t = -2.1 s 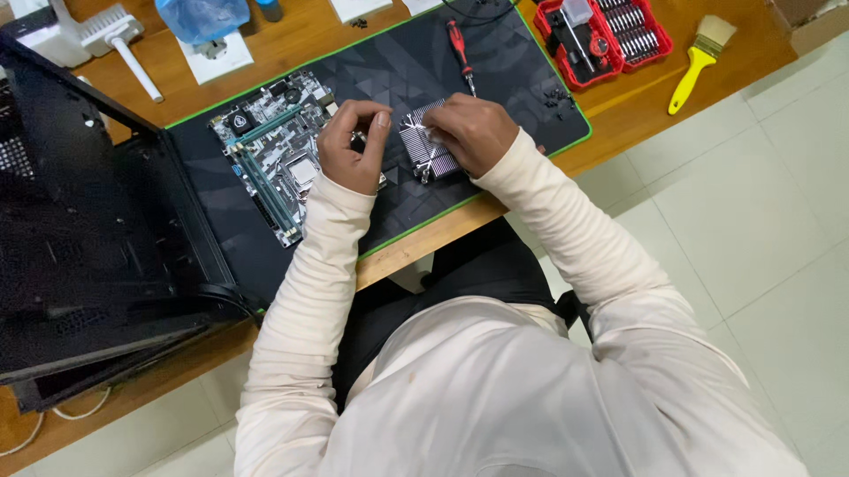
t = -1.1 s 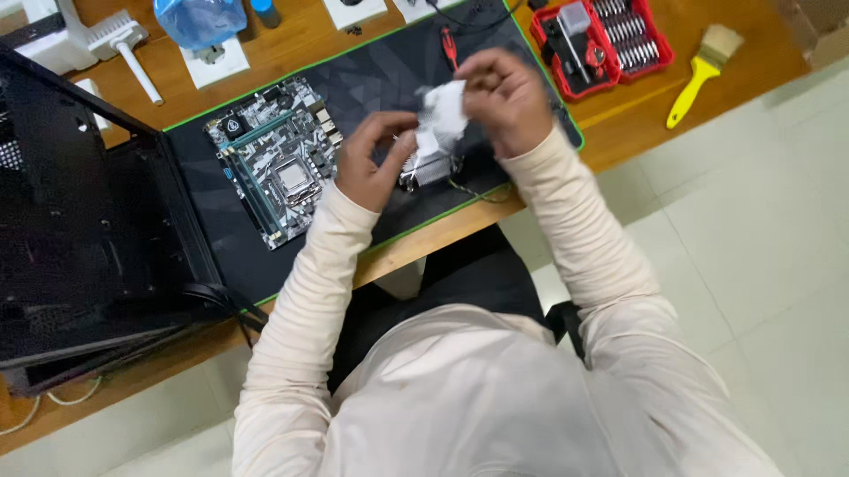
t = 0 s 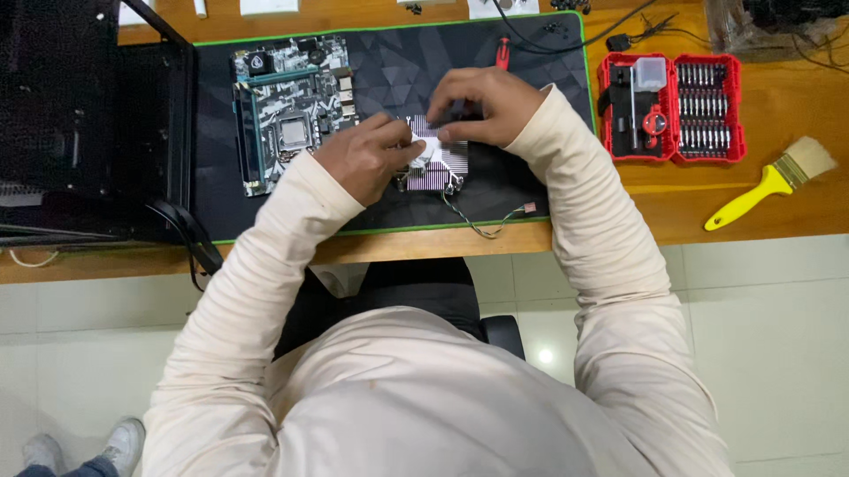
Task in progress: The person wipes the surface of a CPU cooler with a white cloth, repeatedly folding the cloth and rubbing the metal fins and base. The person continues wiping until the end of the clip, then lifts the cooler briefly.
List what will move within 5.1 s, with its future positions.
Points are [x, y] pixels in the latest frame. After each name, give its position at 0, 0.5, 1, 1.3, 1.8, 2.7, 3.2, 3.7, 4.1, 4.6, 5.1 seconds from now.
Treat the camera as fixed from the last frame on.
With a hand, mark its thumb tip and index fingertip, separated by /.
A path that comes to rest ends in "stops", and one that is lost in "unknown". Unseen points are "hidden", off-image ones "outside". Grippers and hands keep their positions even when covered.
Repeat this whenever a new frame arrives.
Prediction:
white cloth: [423, 152] [407, 148] [412, 142] [413, 150] [429, 154] [412, 151] [428, 142] [418, 149] [412, 127] [426, 150] [431, 149]
left hand: [404, 155]/[422, 144] [384, 152]/[407, 146] [408, 142]/[419, 138] [409, 151]/[421, 144] [413, 156]/[424, 156] [405, 151]/[408, 151] [422, 145]/[427, 146] [414, 141]/[415, 146] [413, 122]/[412, 125] [420, 139]/[417, 144] [427, 143]/[425, 148]
right hand: [437, 132]/[433, 121] [446, 171]/[424, 123] stops

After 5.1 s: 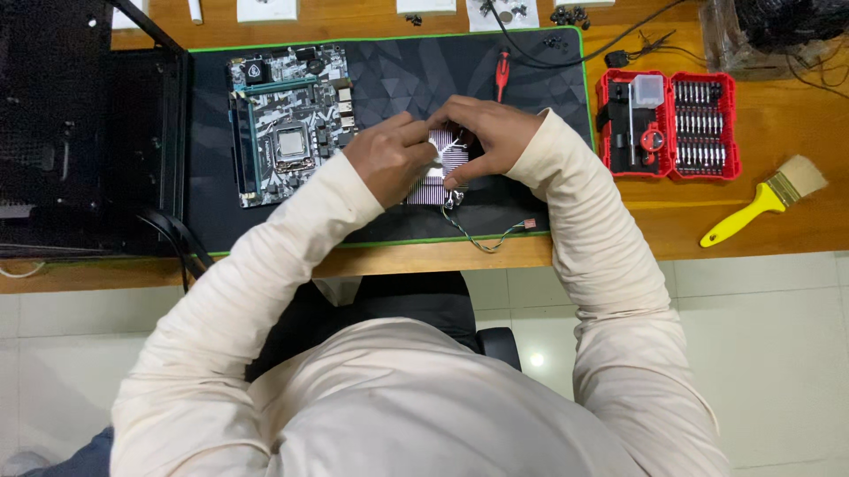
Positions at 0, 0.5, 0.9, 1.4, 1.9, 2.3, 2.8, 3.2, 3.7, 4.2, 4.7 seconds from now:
white cloth: [432, 162] [431, 160] [423, 164] [424, 167] [405, 141] [419, 131] [411, 116] [421, 114] [422, 118] [419, 117] [415, 126]
left hand: [429, 156]/[427, 161] [426, 154]/[425, 160] [411, 152]/[419, 162] [414, 160]/[419, 166] [410, 142]/[416, 135] [421, 127]/[411, 119] [407, 112]/[401, 101] [405, 121]/[412, 100] [415, 111]/[411, 106] [399, 115]/[418, 111] [416, 129]/[405, 120]
right hand: [446, 187]/[432, 127] [447, 187]/[433, 127] [447, 186]/[431, 127] [445, 187]/[431, 130] [446, 185]/[432, 126] [427, 135]/[422, 103] [437, 118]/[424, 117] [429, 125]/[444, 99] [432, 119]/[437, 105] [424, 115]/[433, 96] [423, 136]/[425, 117]

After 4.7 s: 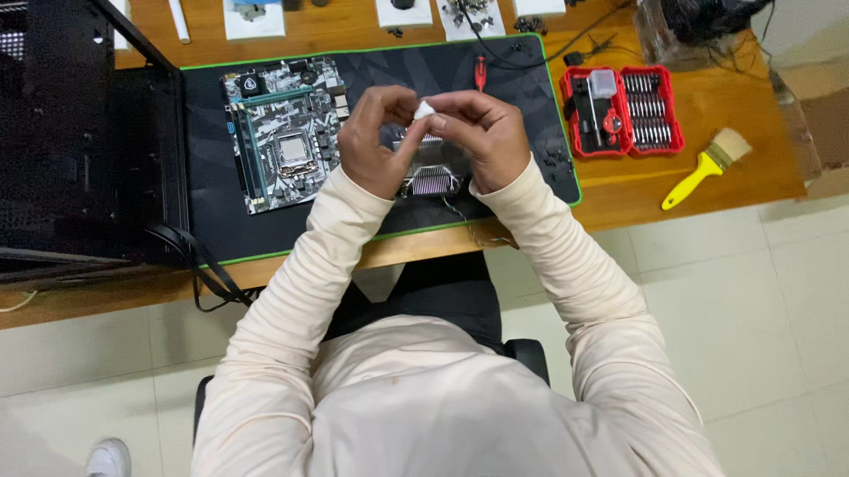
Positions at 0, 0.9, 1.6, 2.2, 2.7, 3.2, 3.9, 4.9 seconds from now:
white cloth: [424, 113] [425, 152] [416, 150] [418, 152] [419, 147] [430, 150] [419, 149] [467, 104]
left hand: [427, 114]/[419, 106] [423, 198]/[395, 126] [421, 186]/[393, 123] [421, 187]/[391, 121] [423, 188]/[393, 122] [423, 188]/[392, 121] [422, 187]/[393, 124] [425, 194]/[395, 127]
right hand: [431, 121]/[430, 105] [431, 148]/[424, 134] [418, 143]/[424, 148] [421, 148]/[427, 150] [424, 139]/[430, 144] [434, 138]/[437, 142] [428, 142]/[430, 148] [465, 111]/[476, 106]

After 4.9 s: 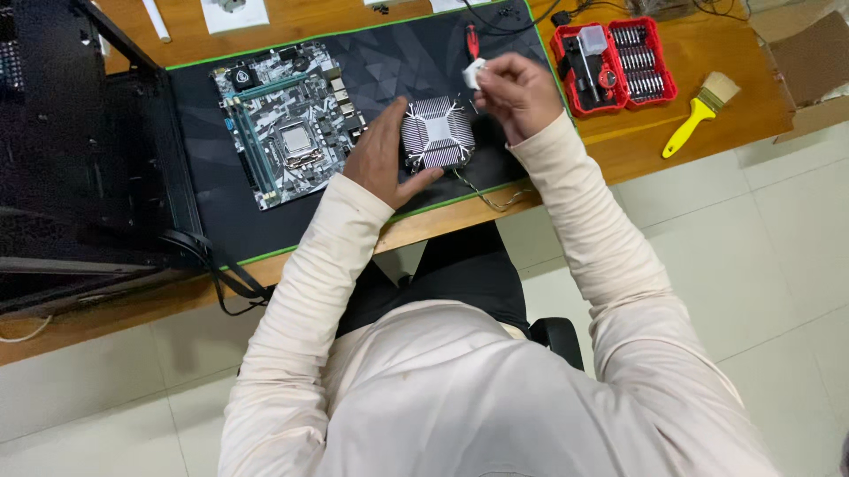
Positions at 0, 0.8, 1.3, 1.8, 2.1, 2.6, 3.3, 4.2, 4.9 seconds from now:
white cloth: [474, 74] [430, 125] [429, 126] [448, 125] [440, 126] [433, 128] [430, 124] [424, 120] [432, 119]
left hand: [440, 171]/[405, 106] [440, 170]/[400, 104] [441, 169]/[402, 103] [441, 170]/[401, 100] [441, 174]/[403, 103] [439, 173]/[403, 104] [442, 174]/[401, 105] [427, 127]/[424, 102] [433, 119]/[429, 115]
right hand: [472, 82]/[483, 76] [429, 124]/[434, 128] [432, 117]/[435, 120] [443, 120]/[449, 116] [439, 121]/[446, 117] [430, 131]/[436, 128] [427, 121]/[434, 121] [434, 112]/[433, 106] [431, 179]/[465, 89]

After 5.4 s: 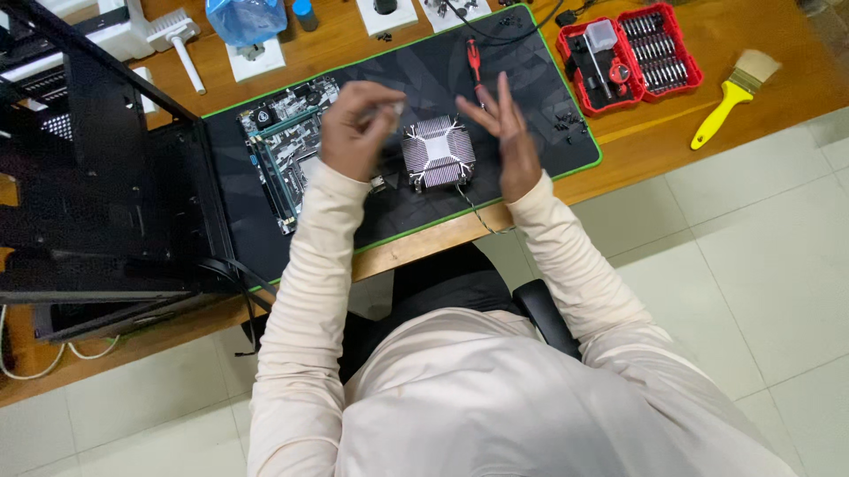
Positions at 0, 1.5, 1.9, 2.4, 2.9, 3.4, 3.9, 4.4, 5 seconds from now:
white cloth: [391, 114] [377, 76] [376, 71] [375, 67] [378, 65] [374, 65] [373, 67] [363, 60] [378, 68]
left hand: [400, 111]/[406, 102] [376, 83]/[364, 71] [367, 72]/[368, 60] [371, 78]/[359, 61] [381, 83]/[369, 71] [363, 78]/[357, 75] [361, 74]/[354, 73] [372, 79]/[343, 54] [371, 75]/[360, 67]
right hand: [495, 132]/[505, 73] [382, 72]/[378, 61] [382, 62]/[383, 62] [375, 74]/[380, 57] [383, 59]/[399, 47] [385, 70]/[390, 43] [387, 63]/[401, 45] [376, 68]/[366, 40] [381, 76]/[377, 44]

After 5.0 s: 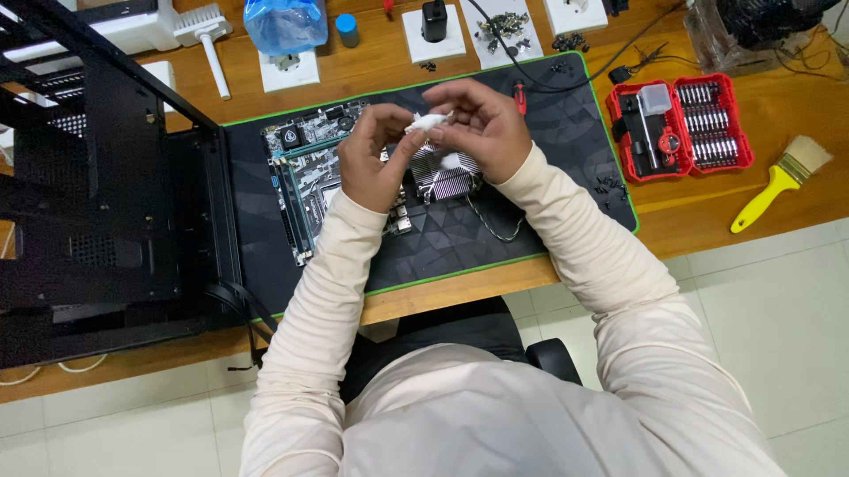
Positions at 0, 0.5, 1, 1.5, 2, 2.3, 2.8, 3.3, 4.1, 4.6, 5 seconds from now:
white cloth: [427, 123] [452, 115] [443, 157] [434, 147] [479, 112] [450, 146] [436, 143] [438, 140] [445, 148] [451, 150] [436, 148]
left hand: [419, 130]/[408, 119] [419, 134]/[413, 122] [408, 154]/[418, 134] [412, 154]/[425, 137] [406, 150]/[418, 138] [452, 201]/[432, 128] [447, 192]/[431, 135] [449, 206]/[428, 127] [213, 133]/[263, 102] [206, 135]/[253, 103] [209, 133]/[256, 100]
right hand: [429, 132]/[430, 98] [451, 115]/[450, 98] [442, 162]/[447, 161] [434, 161]/[442, 161] [470, 117]/[476, 105] [458, 135]/[452, 131] [445, 148]/[442, 146] [445, 132]/[440, 130] [451, 151]/[439, 143] [451, 158]/[440, 138] [454, 149]/[434, 134]

